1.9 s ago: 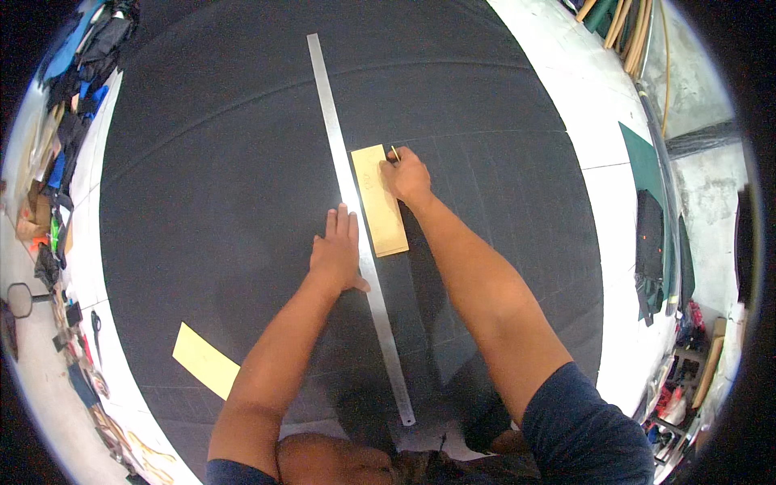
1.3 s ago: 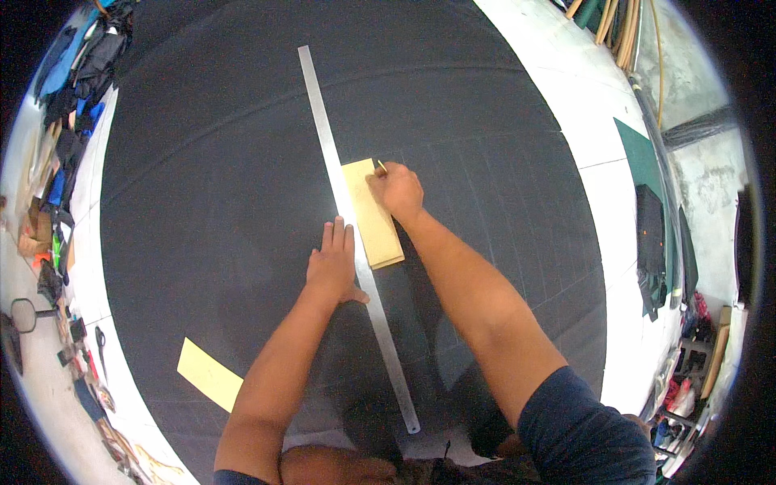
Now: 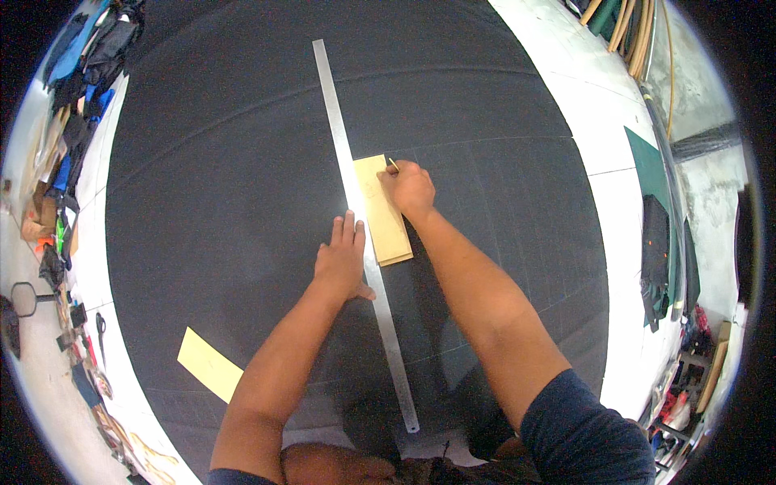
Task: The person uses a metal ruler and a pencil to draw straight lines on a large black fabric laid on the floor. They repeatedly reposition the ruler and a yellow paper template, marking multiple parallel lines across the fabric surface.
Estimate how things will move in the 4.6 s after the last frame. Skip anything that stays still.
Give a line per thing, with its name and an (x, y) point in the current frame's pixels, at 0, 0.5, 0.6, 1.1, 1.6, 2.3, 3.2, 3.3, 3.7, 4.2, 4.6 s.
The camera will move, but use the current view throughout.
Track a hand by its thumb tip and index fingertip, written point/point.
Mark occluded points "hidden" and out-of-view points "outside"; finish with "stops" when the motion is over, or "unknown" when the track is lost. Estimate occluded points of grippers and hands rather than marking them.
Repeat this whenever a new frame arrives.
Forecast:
narrow yellow paper template: (383, 211) (430, 315) (439, 360) (426, 391) (423, 393) (472, 372) stops
yellow pencil: (394, 165) (450, 274) (456, 332) (437, 368) (431, 367) (475, 309) (357, 159) (360, 159) (386, 280) (409, 357) (409, 358)
right hand: (380, 175)/(390, 174) (429, 281)/(435, 276) (439, 331)/(444, 325) (428, 369)/(433, 360) (425, 369)/(430, 361) (488, 291)/(482, 292) (359, 157)/(357, 153) (359, 159)/(357, 155) (394, 290)/(386, 280) (415, 369)/(409, 361) (415, 370)/(409, 363)

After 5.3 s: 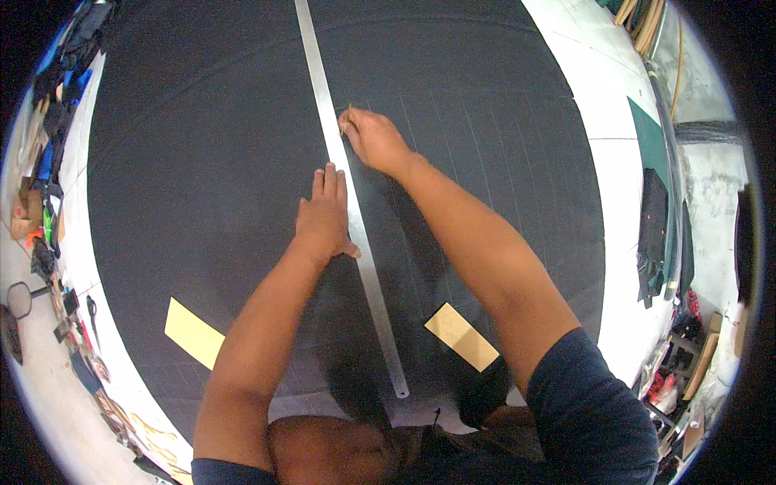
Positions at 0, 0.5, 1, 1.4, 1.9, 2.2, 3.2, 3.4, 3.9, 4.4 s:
long metal ruler: (348, 183) (343, 185) (338, 168) (374, 169) (542, 128) (540, 155) (526, 174) stops
wide yellow paper template: (198, 335) (198, 335) (198, 335) (198, 335) (206, 325) (196, 331) (339, 283) stops
yellow pencil: (347, 119) (397, 267) hidden hidden hidden hidden hidden hidden hidden hidden
left hand: (352, 256)/(338, 171) (348, 253)/(333, 169) (339, 218)/(321, 174) (250, 232)/(240, 217) (213, 329)/(193, 345) (213, 328)/(195, 335) (316, 298)/(305, 285) stops
right hand: (342, 126)/(341, 122) (393, 279)/(393, 273) (382, 342)/(399, 328) (421, 306)/(440, 283) (614, 261)/(615, 260) (582, 290)/(589, 284) (556, 306)/(563, 302) stops

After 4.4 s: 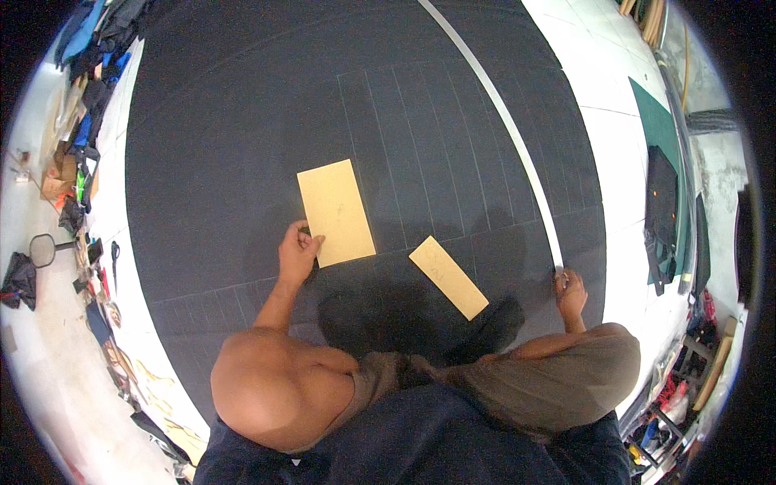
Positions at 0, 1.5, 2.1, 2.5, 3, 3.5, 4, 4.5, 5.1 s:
yellow pencil: hidden (591, 207) (393, 224) (381, 232) stops
left hand: (320, 238)/(308, 225) (365, 253)/(363, 234) (362, 254)/(360, 234) (363, 254)/(361, 234) (364, 256)/(362, 235) (380, 269)/(368, 244) (383, 282)/(370, 252) (382, 281)/(369, 252) (377, 277)/(365, 249)
right hand: (558, 275)/(565, 272) (583, 202)/(587, 196) (385, 229)/(388, 219) (376, 240)/(373, 217) stops

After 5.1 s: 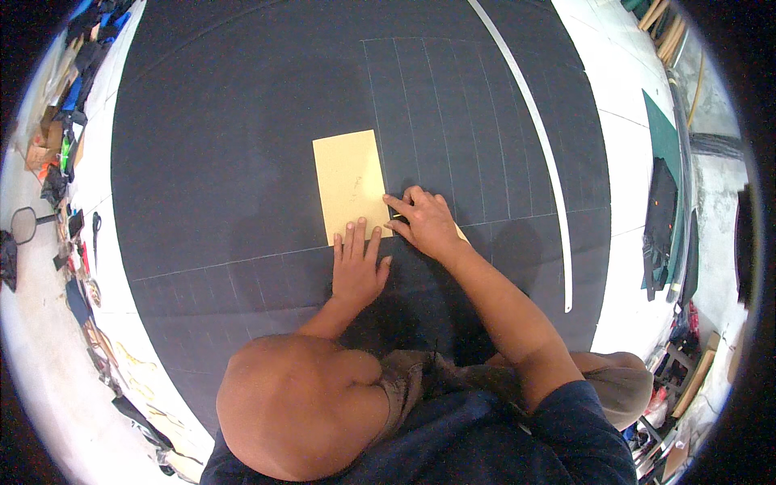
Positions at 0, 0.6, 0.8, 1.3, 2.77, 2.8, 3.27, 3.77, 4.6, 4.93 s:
narrow yellow paper template: (462, 236) (466, 265) (476, 226) (489, 214) hidden hidden hidden hidden hidden hidden
wide yellow paper template: (352, 189) (352, 187) (348, 188) (353, 187) (347, 189) (346, 188) (342, 191) stops
yellow pencil: (398, 216) (462, 262) hidden hidden (420, 250) (415, 250) (438, 251) (479, 230) (527, 219) (541, 215)
left hand: (387, 259)/(376, 229) (389, 257)/(375, 226) (384, 257)/(372, 227) (383, 265)/(375, 227) (375, 277)/(370, 232) (374, 277)/(369, 232) (373, 277)/(366, 234) (371, 277)/(361, 235) (362, 279)/(358, 236) (362, 277)/(358, 234)
right hand: (391, 224)/(388, 198) (455, 280)/(445, 236) (463, 242)/(473, 191) (475, 207)/(498, 186) (422, 249)/(406, 223) (420, 250)/(404, 224) (445, 256)/(434, 229) (480, 235)/(476, 207) (524, 223)/(527, 201) (539, 219)/(544, 201)

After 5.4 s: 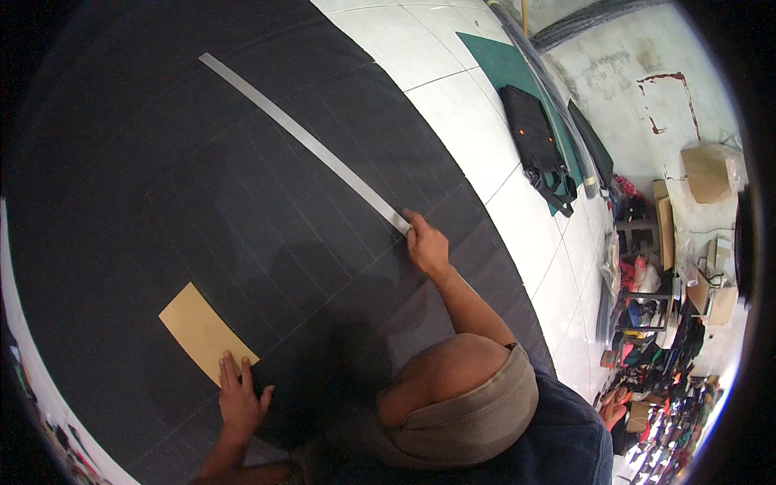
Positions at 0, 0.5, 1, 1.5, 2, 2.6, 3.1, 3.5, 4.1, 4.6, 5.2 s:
long metal ruler: (346, 175) (330, 167) stops
wide yellow paper template: (206, 335) (206, 334) (207, 338) (215, 329) (224, 320) (227, 316) (227, 319) (225, 319) (227, 327) (221, 325) (215, 324)
yellow pencil: (416, 221) (435, 203) (390, 193) (310, 177) (216, 368) (232, 374) (229, 373) (228, 377) (193, 338) (165, 300) (170, 301)
left hand: (270, 391)/(243, 360) (268, 392)/(242, 360) (276, 392)/(250, 360) (287, 379)/(256, 352) (300, 380)/(267, 348) (300, 376)/(276, 350) (300, 380)/(272, 352) (298, 379)/(272, 351) (275, 364)/(260, 343) (257, 354)/(248, 336) (238, 340)/(226, 319)
right hand: (412, 231)/(408, 212) (431, 210)/(433, 191) (456, 195)/(458, 182) (304, 183)/(321, 174) (215, 372)/(212, 366) (232, 382)/(230, 377) (230, 382)/(228, 376) (228, 384)/(229, 379) (186, 337)/(186, 329) (162, 304)/(164, 297) (166, 305)/(166, 298)

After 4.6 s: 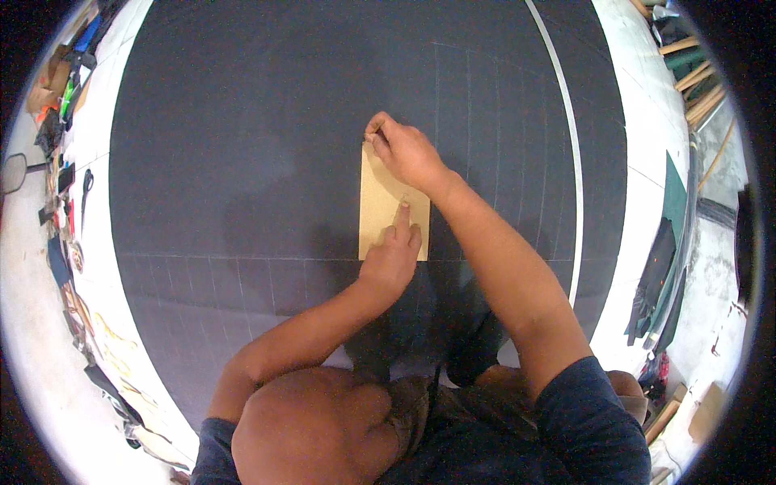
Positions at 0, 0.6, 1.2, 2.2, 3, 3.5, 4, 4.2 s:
wide yellow paper template: (394, 200) (392, 195) (391, 200) (387, 200) (389, 198) (303, 186) (321, 195) (324, 195)
yellow pencil: (373, 135) (379, 140) (442, 144) (427, 270) (464, 201) (465, 197) (415, 214) (379, 225)
left hand: (407, 252)/(410, 230) (402, 226)/(407, 200) (396, 243)/(415, 184) (392, 245)/(417, 177) (393, 241)/(403, 191) (310, 212)/(284, 199) (313, 235)/(298, 199) (314, 234)/(299, 199)
right hand: (369, 135)/(373, 131) (373, 140)/(375, 134) (437, 144)/(440, 143) (431, 274)/(425, 259) (457, 201)/(455, 193) (457, 196)/(455, 189) (394, 226)/(405, 221) (362, 244)/(377, 236)

